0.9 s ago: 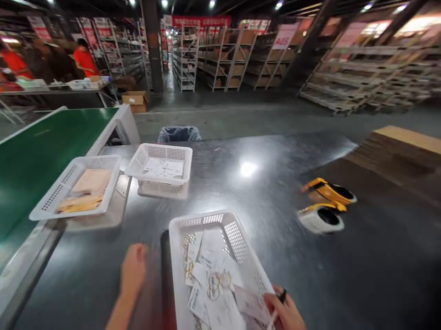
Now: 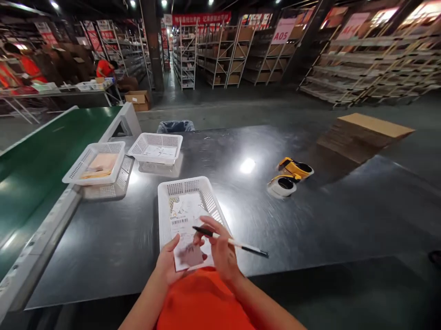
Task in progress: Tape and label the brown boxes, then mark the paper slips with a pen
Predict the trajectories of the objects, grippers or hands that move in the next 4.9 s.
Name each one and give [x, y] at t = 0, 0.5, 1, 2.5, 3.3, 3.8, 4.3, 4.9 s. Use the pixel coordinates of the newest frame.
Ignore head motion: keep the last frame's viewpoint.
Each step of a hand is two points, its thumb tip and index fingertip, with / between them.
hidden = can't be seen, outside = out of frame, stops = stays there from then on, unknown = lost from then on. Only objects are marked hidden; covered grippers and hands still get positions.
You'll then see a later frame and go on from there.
black and white pen: [230, 242] [209, 248] [210, 251] [205, 255] [205, 253] [204, 254] [203, 239] [203, 229]
stack of barcode paper slips: [185, 244] [184, 237] [187, 242] [184, 246] [185, 245] [184, 246] [164, 251] [165, 254]
left hand: [182, 232]/[192, 238] [181, 231]/[199, 230] [181, 231]/[202, 230] [180, 235]/[199, 233] [181, 236]/[199, 234] [181, 236]/[199, 234] [162, 242]/[173, 239] [163, 244]/[171, 241]
right hand: [217, 232]/[200, 221] [186, 246]/[199, 256] [189, 247]/[200, 259] [185, 250]/[198, 263] stops

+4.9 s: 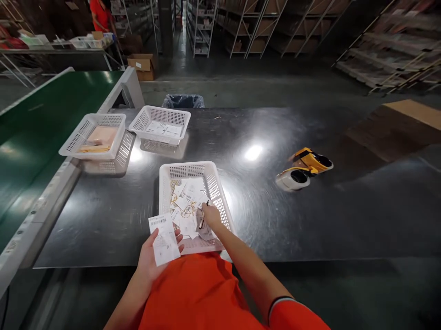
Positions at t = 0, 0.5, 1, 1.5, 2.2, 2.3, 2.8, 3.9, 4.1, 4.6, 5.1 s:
black and white pen: [204, 214] [213, 210] [192, 247] [221, 259] [200, 247] [202, 245] [201, 245] [201, 244] [201, 245] [214, 245] [202, 222]
stack of barcode paper slips: [164, 238] [164, 239] [171, 237] [175, 239] [177, 240] [177, 240] [177, 240] [177, 240] [177, 239] [179, 239] [158, 245]
white paper slip: [204, 225] [200, 203] [176, 222] hidden hidden hidden hidden hidden hidden hidden hidden
left hand: [163, 229]/[172, 225] [163, 231]/[173, 227] [158, 221]/[183, 218] [170, 223]/[187, 222] [175, 226]/[190, 223] [175, 226]/[190, 223] [175, 226]/[189, 222] [175, 227]/[190, 224] [175, 227]/[189, 224] [176, 225]/[192, 222] [155, 235]/[169, 230]
right hand: [207, 212]/[204, 209] [214, 207]/[211, 207] [188, 237]/[196, 239] [196, 236]/[190, 237] [180, 240]/[193, 253] [182, 239]/[194, 253] [182, 239]/[194, 252] [182, 241]/[194, 252] [182, 240]/[194, 253] [191, 235]/[200, 252] [203, 222]/[199, 216]

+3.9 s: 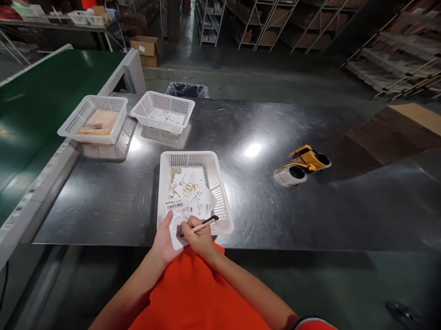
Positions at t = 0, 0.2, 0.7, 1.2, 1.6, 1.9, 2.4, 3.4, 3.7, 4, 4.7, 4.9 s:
black and white pen: [201, 226] [201, 227] [214, 227] [200, 210] [210, 195] [189, 212] [214, 217] [199, 232] stops
stack of barcode paper slips: [177, 223] [177, 222] [179, 222] [158, 226] [157, 220] [175, 227] [183, 230] [177, 226] stops
white paper slip: hidden hidden hidden [195, 209] [195, 205] [189, 229] hidden hidden hidden hidden hidden hidden
left hand: [176, 211]/[189, 209] [176, 211]/[189, 209] [177, 209]/[193, 207] [156, 218]/[169, 214] [158, 213]/[167, 211] [175, 204]/[194, 213] [178, 208]/[192, 214] [177, 211]/[189, 214] [177, 212]/[189, 213] [177, 211]/[190, 210] stops
right hand: [183, 223]/[193, 234] [183, 222]/[194, 234] [192, 217]/[200, 233] [202, 210]/[198, 204] [208, 198]/[204, 198] [187, 207]/[185, 209] [201, 211]/[185, 214] [182, 226]/[193, 239] stops

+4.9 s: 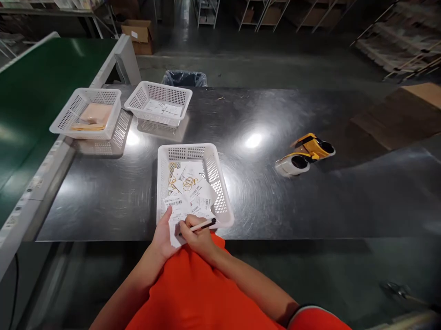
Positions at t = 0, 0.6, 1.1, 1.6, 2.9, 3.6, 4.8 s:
black and white pen: [198, 226] [203, 205] [221, 196] [181, 208] [200, 230] [198, 227] [201, 226]
stack of barcode paper slips: [176, 220] [169, 229] [165, 216] [182, 237] [175, 218] stops
white paper slip: hidden [199, 211] [209, 207] [184, 234] hidden hidden hidden
left hand: [176, 207]/[188, 205] [167, 218]/[181, 217] [168, 206]/[179, 207] [171, 208]/[197, 221] [171, 205]/[188, 204] stops
right hand: [181, 224]/[191, 235] [205, 206]/[201, 201] [219, 193]/[210, 197] [176, 205]/[176, 210] [180, 222]/[191, 237] [180, 222]/[191, 235] [183, 220]/[193, 232]

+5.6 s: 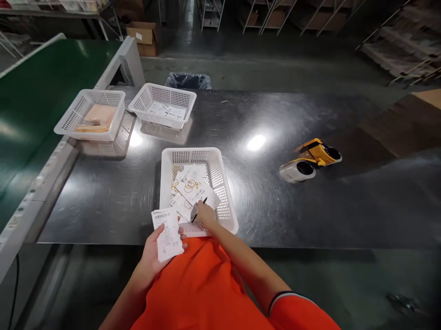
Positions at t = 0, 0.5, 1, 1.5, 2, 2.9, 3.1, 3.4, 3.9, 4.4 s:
black and white pen: [198, 211] [196, 213] [219, 205] [191, 208] [200, 216] [201, 234] [200, 233] [201, 231] stops
stack of barcode paper slips: [167, 233] [160, 223] [161, 221] [184, 238] [148, 217] [177, 224] stops
white paper slip: hidden [195, 222] [204, 218] [186, 234] hidden hidden hidden hidden hidden hidden
left hand: [168, 224]/[179, 220] [162, 215]/[172, 211] [164, 213]/[173, 212] [183, 214]/[198, 223] [143, 209]/[156, 201] [174, 210]/[191, 208] stops
right hand: [199, 213]/[199, 206] [197, 214]/[197, 210] [215, 204]/[210, 206] [183, 205]/[181, 207] [197, 216]/[194, 214] [181, 227]/[194, 241] [182, 227]/[194, 240] stops

